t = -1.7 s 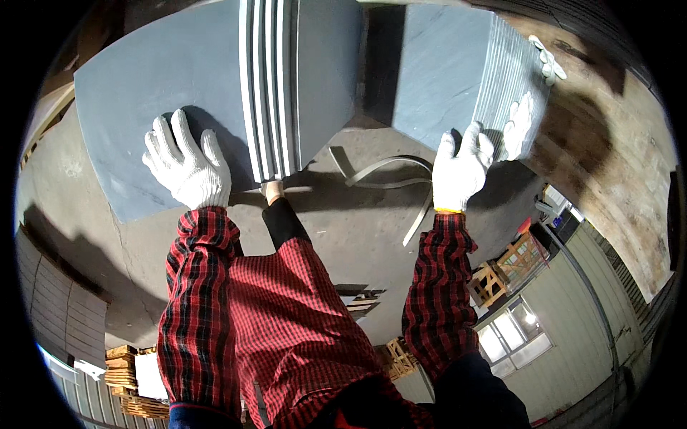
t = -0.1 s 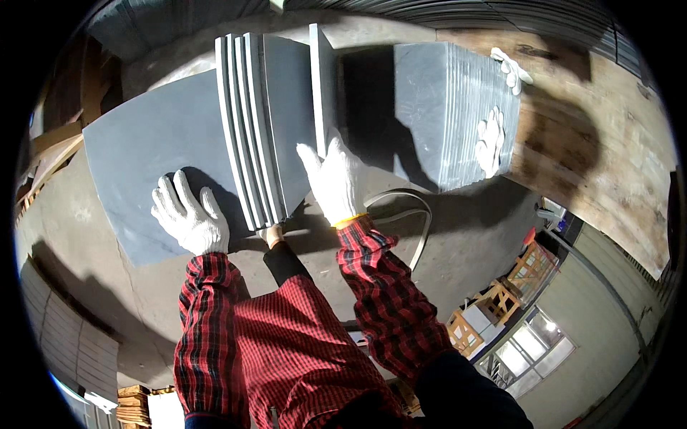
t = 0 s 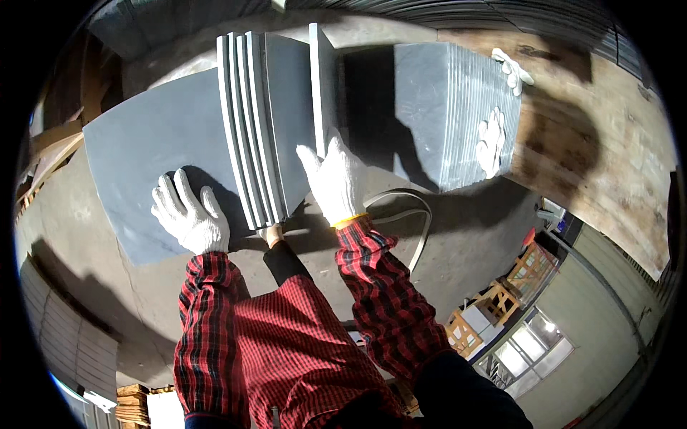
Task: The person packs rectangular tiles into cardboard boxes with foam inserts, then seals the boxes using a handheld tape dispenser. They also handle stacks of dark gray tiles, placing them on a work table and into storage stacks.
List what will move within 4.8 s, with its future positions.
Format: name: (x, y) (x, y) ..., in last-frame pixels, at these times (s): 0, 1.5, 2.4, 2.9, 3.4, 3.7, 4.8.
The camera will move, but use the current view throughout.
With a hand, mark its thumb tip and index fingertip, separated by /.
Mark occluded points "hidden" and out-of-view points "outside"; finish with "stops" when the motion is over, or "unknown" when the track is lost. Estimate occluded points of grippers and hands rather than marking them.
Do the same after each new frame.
dark gray square tile: (323, 91) (302, 115) stops
dark gray square tile: (419, 113) (419, 113) (405, 112) (425, 165) (359, 289) (281, 357) (179, 300)
left hand: (202, 188)/(179, 169) (204, 185)/(181, 168) (199, 189)/(178, 171) (197, 195)/(176, 178) (492, 380)/(520, 349) (219, 397)/(181, 364) (141, 333)/(154, 324)
right hand: (303, 149)/(331, 137) (427, 156)/(445, 139) (404, 127)/(422, 127) (455, 210)/(450, 199) (420, 369)/(421, 353) (328, 418)/(324, 405) (191, 291)/(200, 274)

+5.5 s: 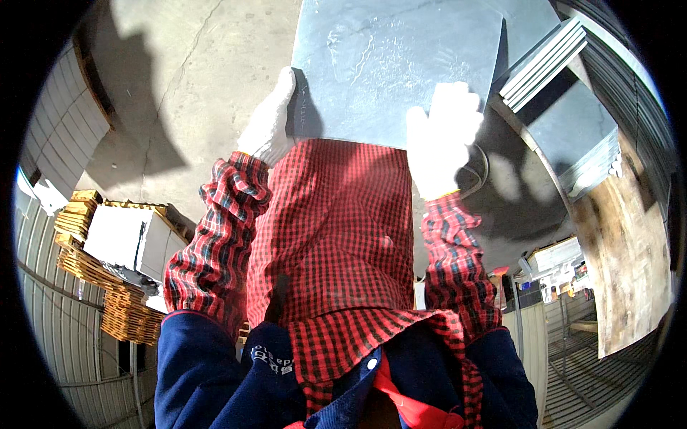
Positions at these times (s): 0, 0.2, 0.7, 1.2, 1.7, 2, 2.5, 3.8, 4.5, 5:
dark gray square tile: (395, 62) (403, 66) (402, 62) (395, 57) (386, 105) (475, 169) (544, 163) (497, 68) stops
left hand: (286, 72)/(306, 81) (279, 69)/(312, 77) (259, 65)/(320, 82) (293, 75)/(314, 82) (339, 168)/(331, 162) (485, 195)/(470, 178) (531, 118)/(523, 85) (541, 80)/(537, 49) (524, 77)/(526, 55) (521, 76)/(519, 57)
right hand: (416, 108)/(438, 95) (302, 130)/(313, 84) outside (481, 86)/(477, 83) (495, 214)/(482, 206) (499, 264)/(486, 255) (570, 224)/(573, 214) (603, 140)/(615, 137) (595, 136)/(606, 128) (595, 133)/(608, 125)

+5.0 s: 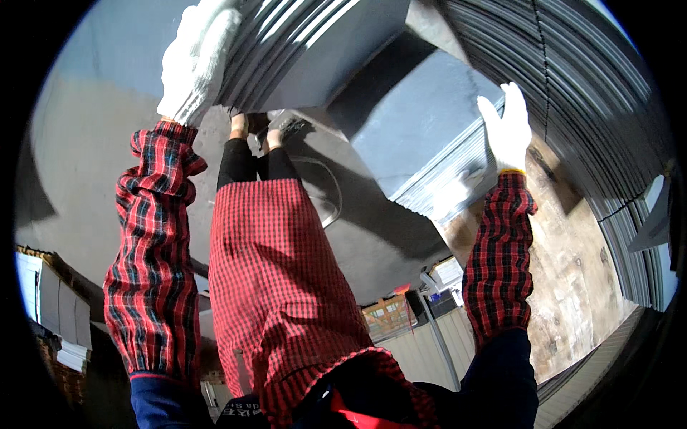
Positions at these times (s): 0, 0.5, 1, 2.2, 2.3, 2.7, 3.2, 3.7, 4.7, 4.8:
dark gray square tile: (421, 120) (421, 120) (418, 124) (344, 91) (344, 98) (340, 87) (345, 76) (354, 80) stops
left hand: (218, 22)/outside (351, 214)/(345, 194) (400, 203)/(379, 189) (284, 144)/(286, 125) (283, 146)/(286, 126) (278, 137)/(283, 121) (285, 132)/(272, 119) (297, 162)/(292, 164) (368, 168)/(366, 170) (371, 176)/(368, 177)
right hand: (482, 101)/(507, 85) (481, 104)/(505, 88) (483, 99)/(512, 86) (444, 45)/(454, 23) (465, 80)/(484, 51) (487, 124)/(513, 108) (477, 127)/(504, 103) (478, 130)/(503, 109) (431, 144)/(423, 138) (438, 162)/(429, 153)

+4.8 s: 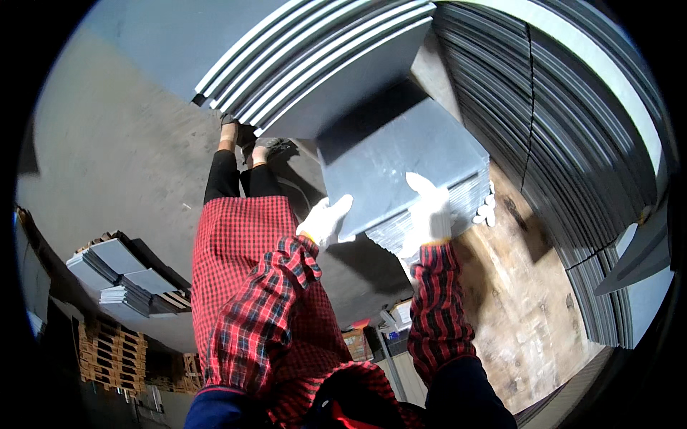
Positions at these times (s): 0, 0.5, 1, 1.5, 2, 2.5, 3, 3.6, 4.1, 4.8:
dark gray square tile: (397, 163) (403, 222) (367, 228) (293, 230) (94, 260) (77, 270) hidden hidden hidden hidden
left hand: (350, 197)/(346, 198) (265, 193)/(298, 197) (229, 245)/(265, 232) (149, 298)/(164, 271) unknown
right hand: (418, 190)/(410, 181) (448, 302)/(448, 279) (422, 287)/(420, 270) (384, 299)/(371, 285) (167, 393)/(139, 351) (156, 410)/(122, 359) unknown

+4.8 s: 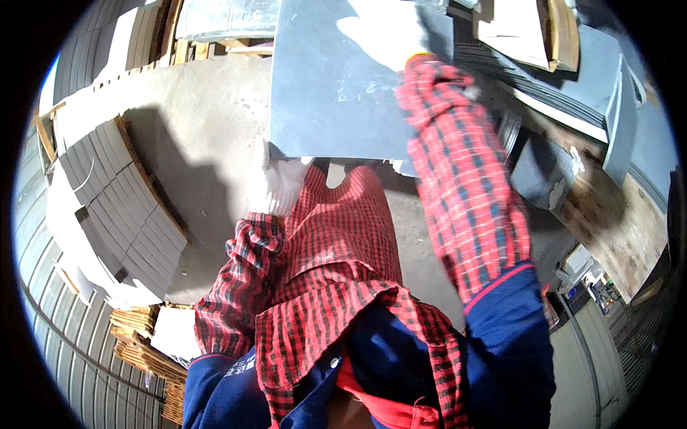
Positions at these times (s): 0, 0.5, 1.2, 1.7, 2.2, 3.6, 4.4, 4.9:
dark gray square tile: (349, 75) (357, 83) (350, 89) (360, 103) (363, 111) (360, 85) (358, 100) (349, 104)
left hand: (254, 137)/(282, 121) (256, 150)/(293, 134) (303, 153)/(312, 145) (358, 186)/(362, 186) (323, 187)/(329, 177) (336, 190)/(346, 187) (316, 182)/(337, 153) (324, 181)/(339, 155)
right hand: (341, 26)/(352, 2) (419, 142)/(443, 125) (403, 148)/(411, 137) (407, 171)/(421, 146) (417, 166)/(421, 151) (402, 164)/(419, 138) (437, 140)/(440, 126) (387, 61)/(395, 20)

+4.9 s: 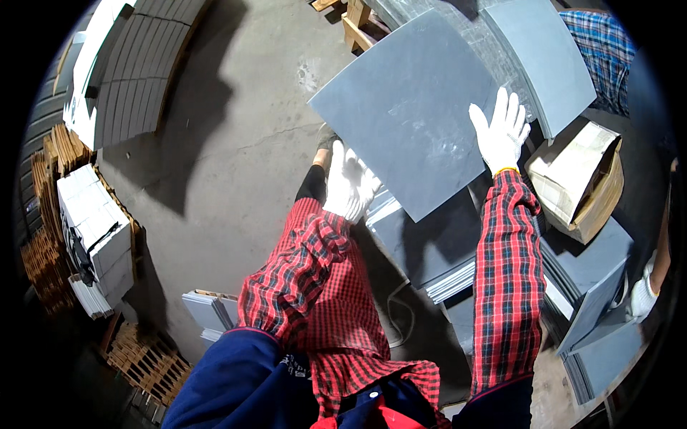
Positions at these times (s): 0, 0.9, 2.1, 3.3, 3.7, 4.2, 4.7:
dark gray square tile: (413, 113) (415, 114) (408, 118) (410, 122) (423, 98) (486, 57) (524, 46)
left hand: (338, 142)/(368, 138) (308, 137)/(324, 139) (347, 167)/(388, 165) (358, 164)/(405, 171) (391, 151)/(435, 165) (547, 82)/(534, 142) (613, 64)/(577, 128)
right hand: (474, 108)/(505, 89) (474, 113)/(507, 95) (473, 115)/(504, 95) (478, 111)/(504, 91) (479, 156)/(492, 131) (556, 196)/(550, 173) (591, 184)/(574, 161)

